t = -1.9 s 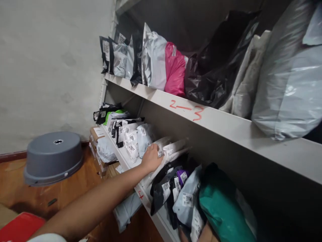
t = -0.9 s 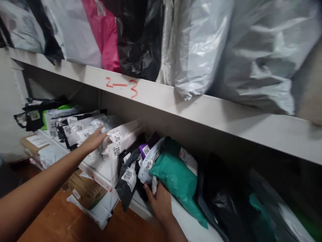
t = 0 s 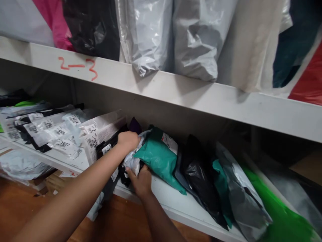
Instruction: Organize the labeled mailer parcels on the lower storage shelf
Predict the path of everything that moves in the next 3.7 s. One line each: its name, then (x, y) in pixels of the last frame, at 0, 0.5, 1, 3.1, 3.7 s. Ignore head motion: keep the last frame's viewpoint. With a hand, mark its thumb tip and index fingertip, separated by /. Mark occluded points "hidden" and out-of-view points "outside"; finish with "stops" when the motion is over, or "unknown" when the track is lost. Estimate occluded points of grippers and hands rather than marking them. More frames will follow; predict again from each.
teal mailer parcel: (160, 156) (158, 158) (167, 151) (150, 145) (148, 150)
pale blue-grey labeled mailer: (133, 155) (141, 180) (135, 162) stops
left hand: (141, 137)/(134, 138) (150, 149)/(144, 146) (150, 181)/(150, 178) (168, 183)/(169, 176) (179, 181)/(174, 168)
right hand: (128, 169)/(141, 161) (160, 180)/(163, 158) (175, 161)/(172, 167) (161, 186)/(161, 172) (188, 179)/(190, 185)

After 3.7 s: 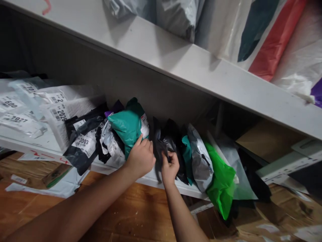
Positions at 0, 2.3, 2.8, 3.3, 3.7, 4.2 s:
teal mailer parcel: (128, 128) (119, 119) (119, 119) (119, 119) (119, 119) hidden
bunch of grey, lime green, white and black mailers: (217, 169) (203, 168) (189, 162) (176, 157) (169, 150) (163, 138)
left hand: (155, 153)/(152, 143) (181, 149)/(168, 149) (182, 144)/(177, 144) (175, 142)/(168, 144) (171, 134)/(164, 138) (211, 170)/(197, 163)
right hand: (163, 151)/(164, 156) (234, 195)/(287, 201) (208, 183)/(217, 168) (198, 167)/(196, 159) (182, 154)/(186, 144) (202, 166)/(192, 168)

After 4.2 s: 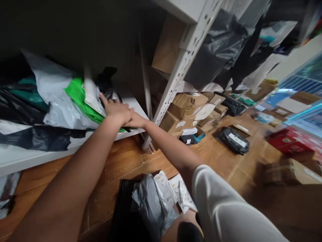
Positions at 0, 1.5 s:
bunch of grey, lime green, white and black mailers: (78, 97) (104, 107)
bunch of grey and white mailers: (161, 198) (170, 193)
left hand: (135, 107)/(126, 108) (153, 193)/(147, 195)
right hand: (124, 107)/(123, 114) (185, 182)/(178, 185)

